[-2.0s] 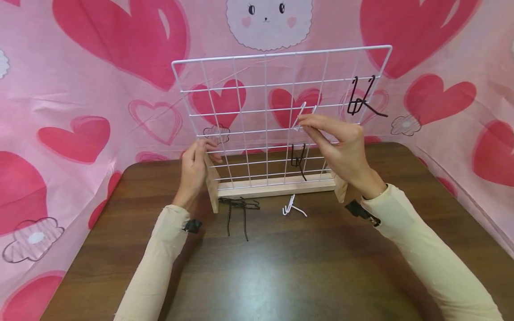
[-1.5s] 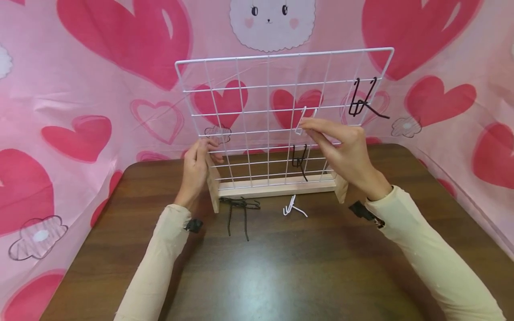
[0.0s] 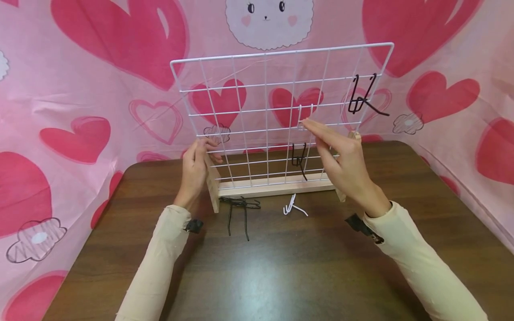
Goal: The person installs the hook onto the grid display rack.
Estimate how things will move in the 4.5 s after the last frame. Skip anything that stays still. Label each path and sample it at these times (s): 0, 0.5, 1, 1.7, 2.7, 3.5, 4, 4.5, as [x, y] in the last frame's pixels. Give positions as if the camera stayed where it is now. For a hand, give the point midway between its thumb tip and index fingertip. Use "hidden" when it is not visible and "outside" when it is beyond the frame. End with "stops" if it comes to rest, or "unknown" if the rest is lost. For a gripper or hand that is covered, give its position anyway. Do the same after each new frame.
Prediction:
white wire hook: [292, 206] [292, 206] [292, 206] [292, 206] [292, 207] [295, 222] stops
right hand: [313, 130] [328, 160] [315, 199] [301, 212] [300, 219] [294, 215] [294, 220] [293, 223]

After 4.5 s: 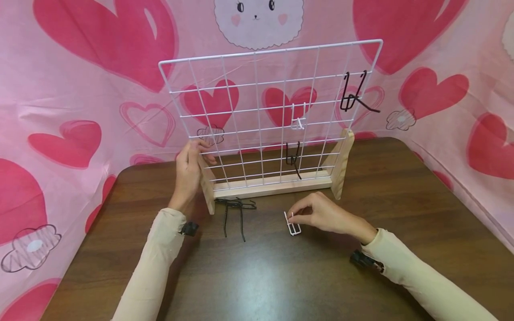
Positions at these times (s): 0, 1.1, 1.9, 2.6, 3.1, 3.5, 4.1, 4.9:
white wire hook: [292, 224] [290, 225] [285, 222] [274, 202] [266, 197] [258, 183] [250, 168] [246, 154]
right hand: [289, 223] [288, 225] [283, 223] [275, 209] [266, 200] [256, 189] [247, 175] [246, 157]

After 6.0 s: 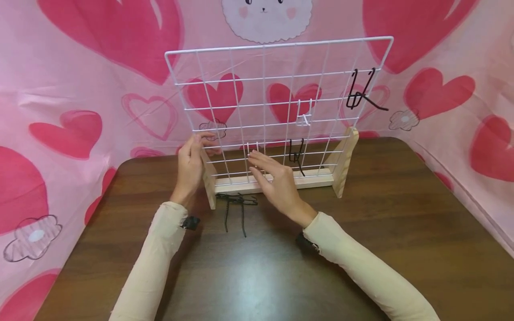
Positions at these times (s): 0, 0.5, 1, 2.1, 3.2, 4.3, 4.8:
black wire hook: [243, 206] [243, 206] [243, 206] [244, 204] [250, 212] stops
right hand: [248, 164] [249, 165] [243, 173] [238, 233] [249, 198] [245, 213] [244, 212]

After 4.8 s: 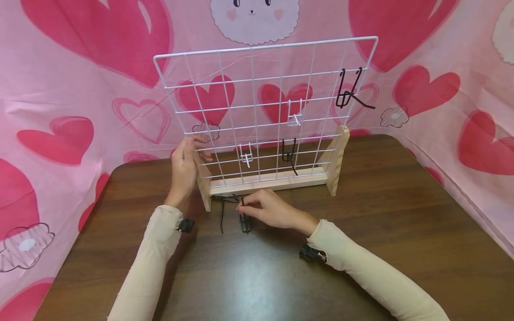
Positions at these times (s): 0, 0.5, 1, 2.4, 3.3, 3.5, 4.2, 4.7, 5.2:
black wire hook: [243, 216] [243, 216] [241, 215] [254, 190] [261, 169] [259, 163] [251, 138] [243, 127] [241, 112]
right hand: [238, 213] [236, 213] [234, 213] [250, 188] [260, 170] [257, 165] [243, 150] [236, 138] [234, 126]

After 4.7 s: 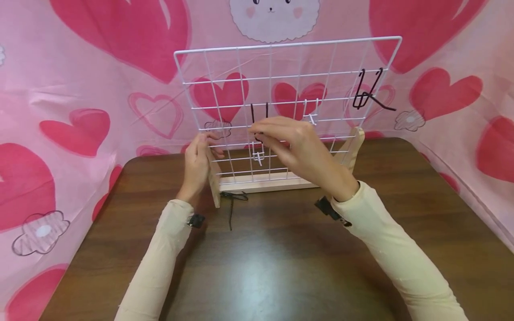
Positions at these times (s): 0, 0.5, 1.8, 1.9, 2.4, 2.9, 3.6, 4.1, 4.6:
black wire hook: [259, 125] [258, 110] [258, 125] stops
right hand: [252, 136] [250, 123] [252, 139] [252, 140] [255, 140] [262, 166] [250, 190] [235, 200] [229, 218]

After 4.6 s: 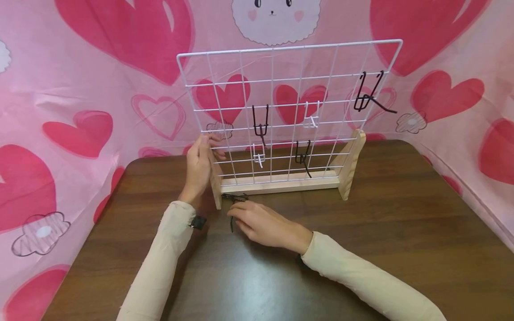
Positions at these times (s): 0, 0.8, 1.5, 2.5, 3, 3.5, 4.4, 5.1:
black wire hook: [234, 202] [241, 206] [240, 208] [245, 218] [242, 219] [245, 220] stops
right hand: [230, 219] [243, 233] [248, 231] [247, 214] [238, 209] stops

